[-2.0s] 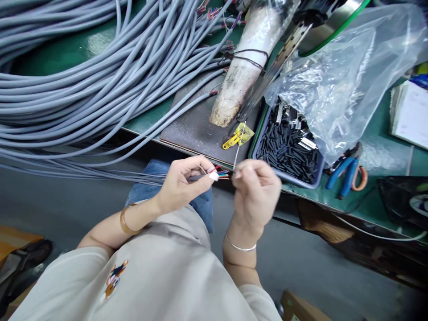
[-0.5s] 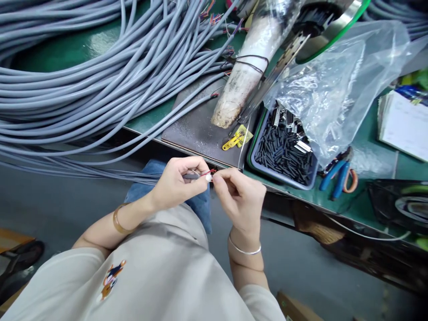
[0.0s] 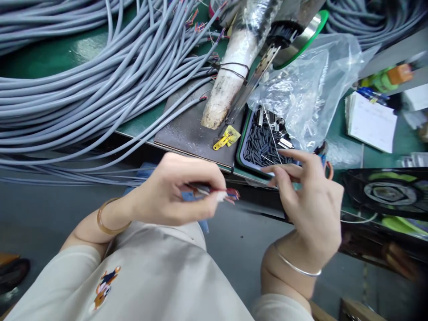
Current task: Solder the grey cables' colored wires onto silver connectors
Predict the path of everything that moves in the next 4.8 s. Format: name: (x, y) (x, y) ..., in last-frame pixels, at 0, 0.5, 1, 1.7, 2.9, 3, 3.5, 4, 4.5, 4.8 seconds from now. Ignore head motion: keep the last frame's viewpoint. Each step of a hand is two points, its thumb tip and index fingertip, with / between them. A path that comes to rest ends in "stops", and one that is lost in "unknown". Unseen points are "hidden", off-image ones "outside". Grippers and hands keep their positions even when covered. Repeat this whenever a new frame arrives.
grey cable with colored wires: (204, 190) (183, 155) (196, 161) (196, 158) (191, 167) (192, 167) (193, 167) (167, 185) (173, 186) (175, 186)
silver connector: hidden hidden (264, 162) (223, 163) (213, 165) (214, 165) (225, 157) (230, 162) (220, 167) (218, 170)
solder wire: (274, 141) (280, 129) (262, 134) (238, 148) (227, 151) (230, 151) (237, 139) (237, 137) (237, 141) (236, 144)
left hand: (220, 197)/(218, 206) (195, 153)/(185, 158) (214, 164)/(201, 166) (219, 162)/(204, 164) (212, 173)/(197, 171) (216, 175)/(201, 172) (207, 174)/(201, 178) (173, 185)/(168, 190) (179, 190)/(176, 192) (184, 191)/(179, 193)
right hand: (274, 169)/(279, 158) (279, 144)/(290, 147) (269, 166)/(278, 175) (224, 171)/(225, 172) (213, 180)/(213, 175) (213, 178)/(213, 175) (229, 166)/(235, 168) (230, 169)/(241, 170) (220, 175)/(227, 176) (220, 176)/(226, 179)

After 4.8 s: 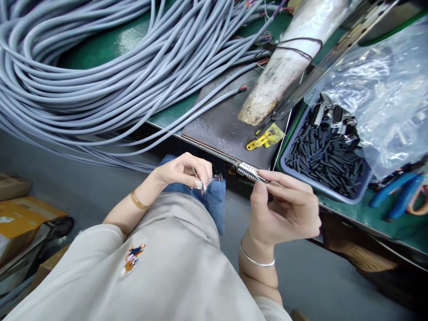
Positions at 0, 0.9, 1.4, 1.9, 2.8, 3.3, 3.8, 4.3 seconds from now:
grey cable with colored wires: (198, 182) (221, 158) (234, 145) (233, 143) (233, 143) (231, 143) (232, 143) (229, 150)
silver connector: (250, 173) (249, 154) (260, 143) (259, 142) (259, 142) (259, 142) (260, 140) (258, 146)
solder wire: (281, 144) (270, 142) (278, 132) (277, 132) (280, 132) (278, 132) (277, 130) (277, 135)
left hand: (207, 189)/(201, 190) (245, 164)/(228, 165) (254, 146)/(244, 151) (254, 145)/(241, 152) (255, 143)/(237, 150) (251, 145)/(240, 151) (255, 143)/(242, 150) (253, 149)/(242, 157)
right hand: (251, 180)/(260, 185) (256, 165)/(260, 167) (264, 154)/(272, 160) (262, 152)/(270, 156) (259, 153)/(265, 160) (258, 151)/(264, 158) (256, 151)/(264, 156) (277, 158)/(277, 157)

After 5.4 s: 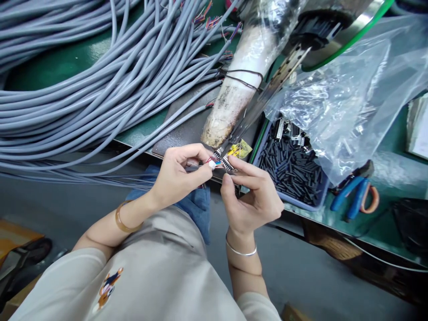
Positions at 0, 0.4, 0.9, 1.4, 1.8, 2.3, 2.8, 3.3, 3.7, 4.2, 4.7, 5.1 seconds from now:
grey cable with colored wires: (197, 163) (194, 165) (194, 164) (195, 162) (196, 164) (196, 167) (196, 169) (195, 167) (196, 166) (195, 172) (193, 168) (195, 166)
left hand: (217, 165)/(211, 171) (214, 165)/(208, 172) (210, 166)/(203, 173) (211, 164)/(205, 170) (212, 164)/(205, 171) (211, 164)/(206, 172) (209, 169)/(205, 176) (209, 167)/(204, 173) (211, 166)/(203, 173) (213, 173)/(206, 179) (210, 167)/(203, 174) (212, 163)/(205, 171)

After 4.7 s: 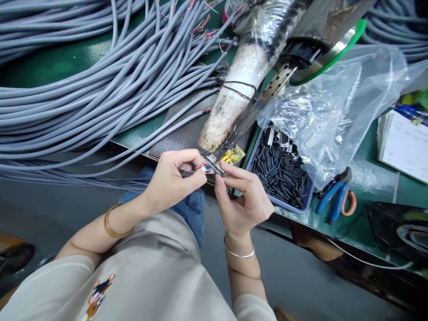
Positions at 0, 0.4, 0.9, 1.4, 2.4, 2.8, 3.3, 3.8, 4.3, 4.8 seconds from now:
grey cable with colored wires: (189, 171) (191, 169) (191, 175) (187, 182) (189, 173) (189, 170) stops
silver connector: (215, 164) (218, 162) (218, 168) (212, 178) (215, 163) (215, 162) (216, 162) (214, 161) (213, 161) (217, 161)
solder wire: (232, 154) (232, 149) (234, 157) (242, 167) (233, 156) (232, 154) stops
left hand: (206, 170)/(199, 177) (208, 166)/(201, 174) (213, 176)/(205, 180) (210, 186)/(203, 183) (210, 168)/(204, 173) (208, 167)/(201, 171) (208, 165)/(200, 170) (207, 168)/(201, 172) (208, 164)/(200, 169) (210, 166)/(202, 170)
right hand: (214, 176)/(218, 181) (214, 171)/(218, 174) (219, 178)/(224, 180) (249, 195)/(254, 191) (217, 178)/(220, 182) (217, 177)/(220, 182) (217, 174)/(219, 181) (216, 174)/(220, 180) (216, 173)/(220, 178) (217, 172)/(219, 176)

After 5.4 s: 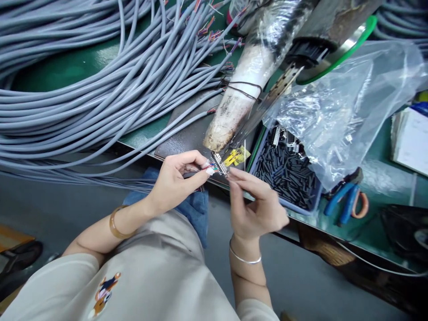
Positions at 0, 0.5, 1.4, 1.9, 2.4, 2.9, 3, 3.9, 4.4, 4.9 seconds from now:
grey cable with colored wires: (193, 173) (196, 169) (195, 169) (195, 170) (194, 174) (196, 168) (196, 168) (194, 186) (193, 204) (192, 194)
silver connector: (219, 164) (222, 162) (221, 163) (219, 164) (219, 166) (222, 164) (223, 164) (225, 191) (225, 200) (217, 185)
solder wire: (245, 156) (243, 153) (240, 154) (238, 156) (263, 164) (245, 151) (245, 151) (248, 166) (237, 162) (259, 170)
left hand: (219, 173)/(209, 175) (213, 168)/(210, 172) (214, 169)/(210, 173) (211, 169)/(209, 174) (211, 173)/(206, 177) (212, 168)/(211, 173) (213, 167)/(212, 172) (222, 199)/(209, 188) (214, 216)/(214, 218) (218, 201)/(208, 196)
right hand: (229, 180)/(234, 179) (223, 177)/(226, 183) (221, 173)/(224, 179) (219, 177)/(221, 183) (260, 193)/(280, 189) (222, 176)/(225, 181) (222, 176)/(225, 180) (219, 197)/(224, 207) (225, 187)/(232, 195) (230, 198)/(231, 192)

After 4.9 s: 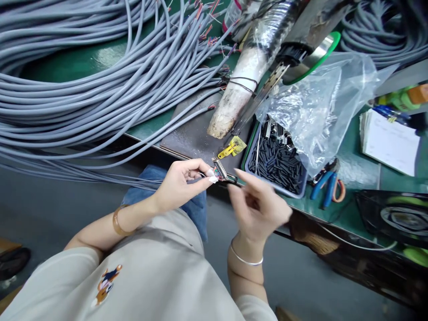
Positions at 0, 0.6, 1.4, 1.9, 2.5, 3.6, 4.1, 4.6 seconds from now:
grey cable with colored wires: (198, 179) (199, 167) (199, 158) (200, 155) (201, 158) (199, 164) (194, 196) (199, 183)
silver connector: (221, 169) (221, 160) (222, 152) (223, 150) (222, 151) (221, 154) (219, 200) (228, 179)
solder wire: (257, 153) (252, 151) (241, 139) (239, 141) (241, 139) (235, 145) (291, 156) (282, 143)
left hand: (223, 182)/(213, 180) (220, 172)/(208, 170) (217, 156)/(210, 158) (219, 153)/(210, 156) (219, 155)/(212, 159) (214, 165)/(214, 168) (209, 210)/(209, 207) (219, 186)/(210, 178)
right hand: (232, 181)/(234, 174) (261, 180)/(274, 174) (222, 169)/(226, 173) (223, 165)/(228, 167) (223, 166)/(226, 170) (231, 167)/(232, 164) (281, 162)/(282, 171) (280, 150)/(291, 159)

